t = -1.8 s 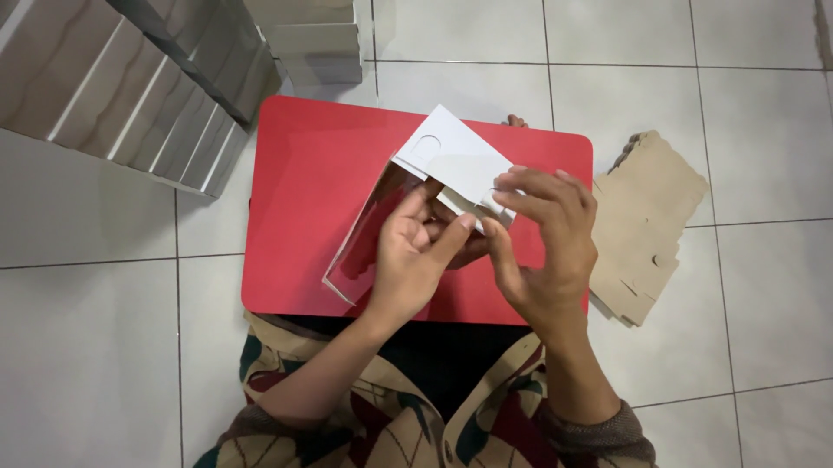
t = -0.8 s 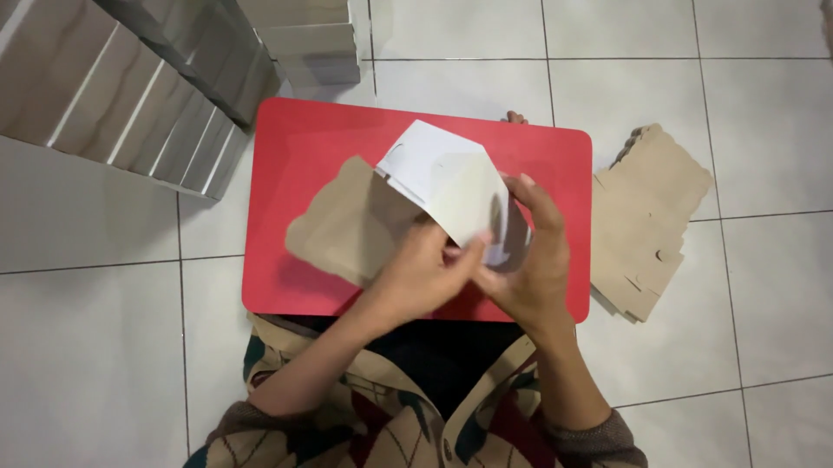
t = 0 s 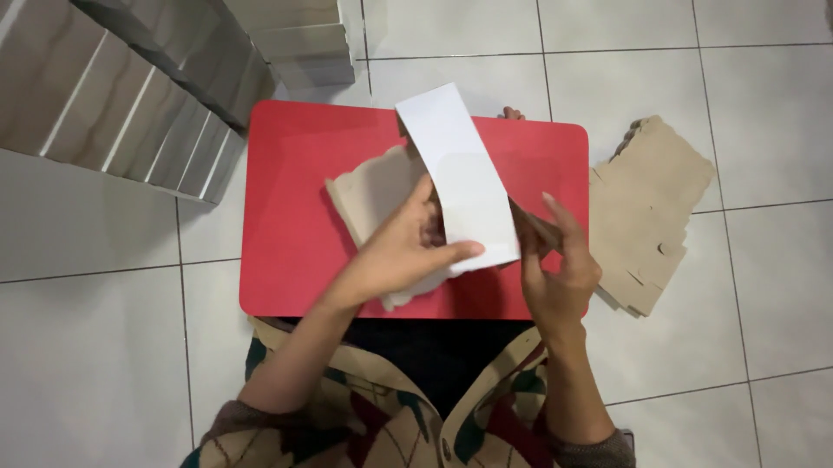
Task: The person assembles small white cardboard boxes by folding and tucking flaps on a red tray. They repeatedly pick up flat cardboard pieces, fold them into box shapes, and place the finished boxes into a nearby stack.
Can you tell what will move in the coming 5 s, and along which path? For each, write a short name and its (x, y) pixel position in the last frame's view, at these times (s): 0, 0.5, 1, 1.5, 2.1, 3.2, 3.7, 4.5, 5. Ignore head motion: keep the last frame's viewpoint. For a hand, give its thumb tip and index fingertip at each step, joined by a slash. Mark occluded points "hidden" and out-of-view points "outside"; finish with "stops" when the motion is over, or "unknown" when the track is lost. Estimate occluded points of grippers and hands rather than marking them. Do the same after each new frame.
white cardboard box: (449, 195) (454, 192) (449, 195) (451, 191) (443, 181) (442, 181) (414, 203) (386, 209) (391, 198)
left hand: (477, 253)/(462, 176) (487, 236)/(456, 230) (464, 264)/(461, 258) (485, 302)/(463, 215) (454, 221)/(464, 207) (447, 224)/(460, 211) (485, 319)/(462, 227) (440, 245)/(427, 232) (439, 244)/(429, 232)
right hand: (529, 225)/(546, 194) (536, 221)/(549, 194) (533, 226)/(546, 201) (526, 230)/(542, 208) (477, 234)/(490, 245) (456, 236)/(503, 211) (458, 239)/(520, 190) (459, 240)/(459, 234) (456, 243)/(455, 240)

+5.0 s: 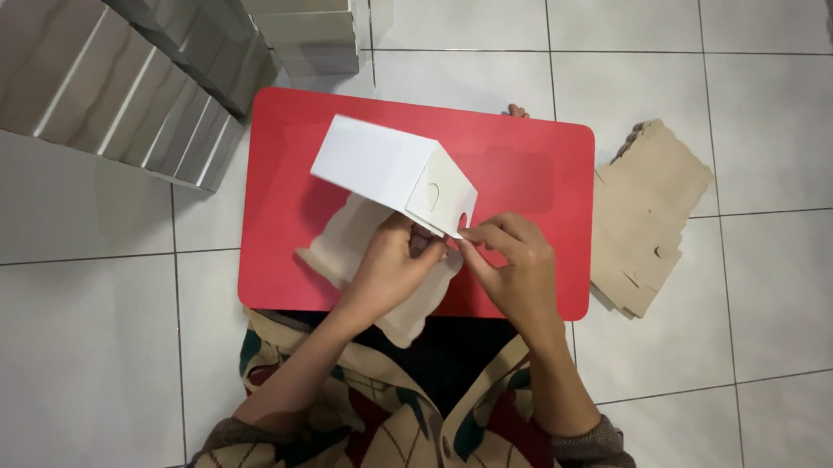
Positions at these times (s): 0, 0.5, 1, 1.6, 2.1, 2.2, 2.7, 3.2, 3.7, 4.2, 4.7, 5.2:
white cardboard box: (397, 192) (407, 185) (419, 177) (451, 167) (485, 160) (489, 165) (480, 159) (482, 155) (478, 150) (463, 147) (462, 165) (460, 190)
left hand: (444, 241)/(435, 228) (453, 242)/(440, 233) (465, 246)/(447, 244) (477, 207)/(459, 178) (451, 251)/(438, 247) (452, 241)/(436, 239) (450, 278)/(458, 221) (443, 245)/(481, 222) (459, 228)/(485, 196) (461, 228)/(479, 193) (469, 247)/(485, 220) (446, 253)/(443, 232)
right hand: (462, 240)/(461, 237) (460, 235)/(462, 232) (450, 243)/(458, 232) (428, 290)/(421, 285) (475, 257)/(474, 251) (482, 253)/(475, 250) (494, 244)/(482, 242) (490, 235)/(478, 231) (494, 229)/(490, 219) (479, 228)/(479, 221) (471, 240)/(464, 236) (475, 264)/(464, 265)

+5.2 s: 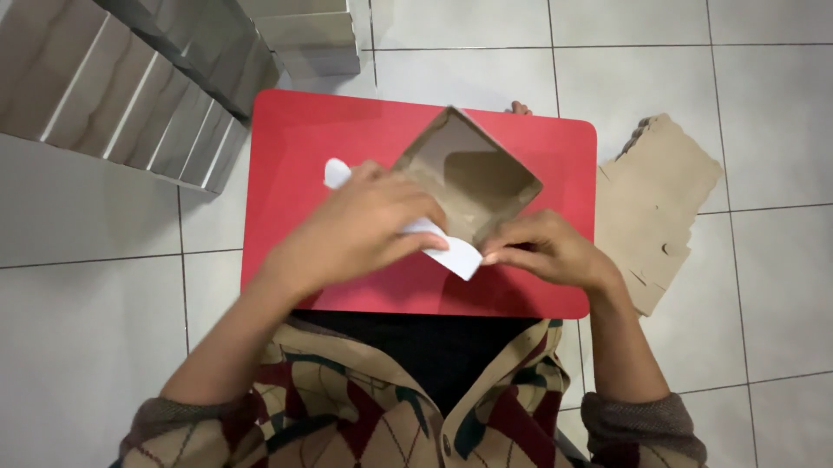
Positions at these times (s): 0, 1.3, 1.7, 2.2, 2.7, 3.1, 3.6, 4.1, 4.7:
white cardboard box: (458, 185) (468, 158) (450, 160) (451, 159) (450, 167) (447, 179) (441, 198) stops
left hand: (444, 248)/(441, 227) (481, 208)/(482, 194) (490, 215)/(488, 210) (484, 249)/(496, 202) (388, 137)/(395, 72) (382, 194)/(403, 176) (393, 254)/(403, 201) (390, 255)/(400, 200) (382, 263)/(390, 211)
right hand: (474, 259)/(464, 260) (499, 225)/(507, 232) (495, 216)/(500, 224) (486, 204)/(504, 210) (534, 155)/(559, 108) (515, 214)/(503, 201) (485, 246)/(495, 215) (490, 245)/(496, 209) (486, 251)/(490, 212)

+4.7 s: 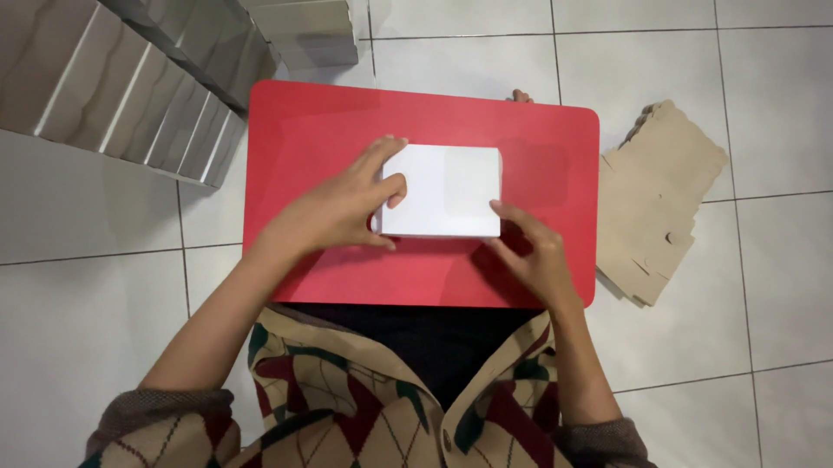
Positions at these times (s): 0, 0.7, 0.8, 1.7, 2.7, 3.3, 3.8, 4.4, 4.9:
white cardboard box: (440, 191) (442, 192) (441, 195) outside outside hidden hidden hidden hidden
brown and white cardboard box blank: (656, 200) (656, 200) (656, 200) (656, 200) (656, 200) (656, 200) (478, 96) (482, 100) (404, 205)
left hand: (384, 256)/(391, 203) (395, 199)/(382, 153) (390, 202)/(384, 161) outside outside (336, 140)/(282, 77) (478, 176)/(490, 136) (443, 174)/(448, 176) (368, 280)/(393, 259)
right hand: (489, 243)/(493, 204) (493, 216)/(501, 176) (493, 220)/(503, 182) outside outside (542, 72)/(574, 38) (506, 193)/(488, 163) (531, 173)/(521, 171) (490, 280)/(470, 265)

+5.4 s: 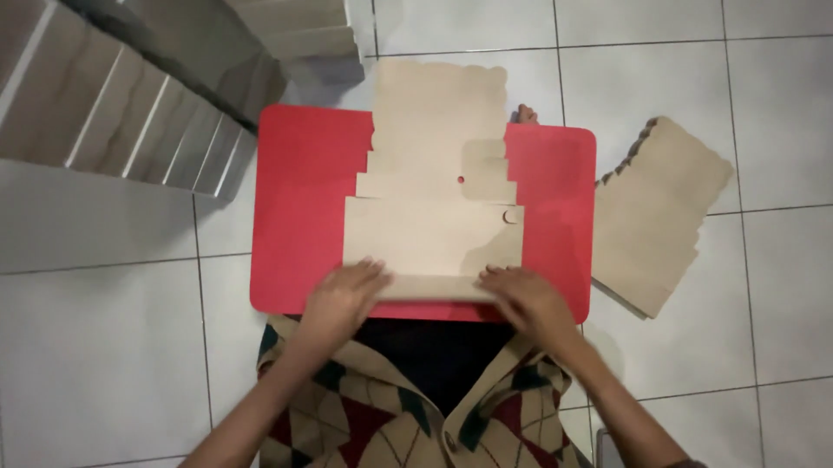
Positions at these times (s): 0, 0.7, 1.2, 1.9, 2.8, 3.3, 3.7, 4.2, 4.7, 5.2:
brown and white cardboard box blank: (436, 189) (430, 177) (409, 215) (395, 231) (413, 222) (412, 224) (413, 227) (422, 237) (428, 248) (419, 250)
left hand: (375, 296)/(389, 277) (400, 272)/(383, 220) (369, 307)/(373, 287) (394, 193)/(359, 150) (414, 200)/(420, 175) (448, 206)/(447, 169) (445, 208)/(436, 165) (395, 192)/(344, 152) (383, 210)/(349, 171) (363, 195)/(324, 164)
right hand: (495, 301)/(479, 285) (465, 256)/(503, 212) (497, 302)/(505, 298) (474, 187)/(526, 155) (462, 194)/(471, 151) (451, 208)/(447, 172) (456, 214)/(457, 176) (500, 208)/(526, 173) (515, 223)/(558, 192) (539, 213)/(564, 170)

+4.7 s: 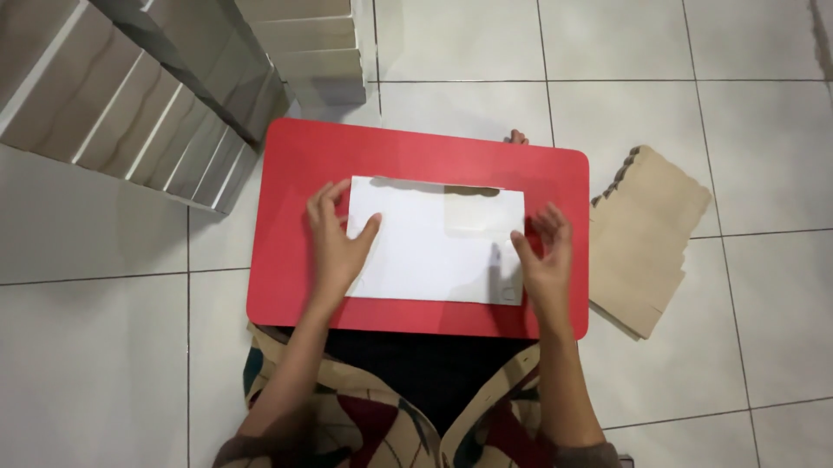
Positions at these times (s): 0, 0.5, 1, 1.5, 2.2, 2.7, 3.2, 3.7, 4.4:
brown and white cardboard box blank: (435, 242) (434, 225) (438, 214) (446, 213) (450, 236) (450, 235) (457, 232) (447, 223) (449, 197)
left hand: (380, 222)/(347, 184) (363, 203)/(325, 173) (476, 228)/(441, 225) (430, 230)/(430, 199) (426, 281)/(469, 229) (429, 286)/(464, 237) (433, 291)/(472, 252) (439, 275)/(430, 259) (473, 320)/(481, 256)
right hand: (511, 235)/(551, 204) (535, 223)/(557, 181) (497, 242)/(520, 190) (489, 246)/(493, 251) (480, 256)/(485, 270) (479, 252)/(481, 266) (458, 272)/(477, 249) (450, 255)/(461, 215) (472, 265)/(538, 201)

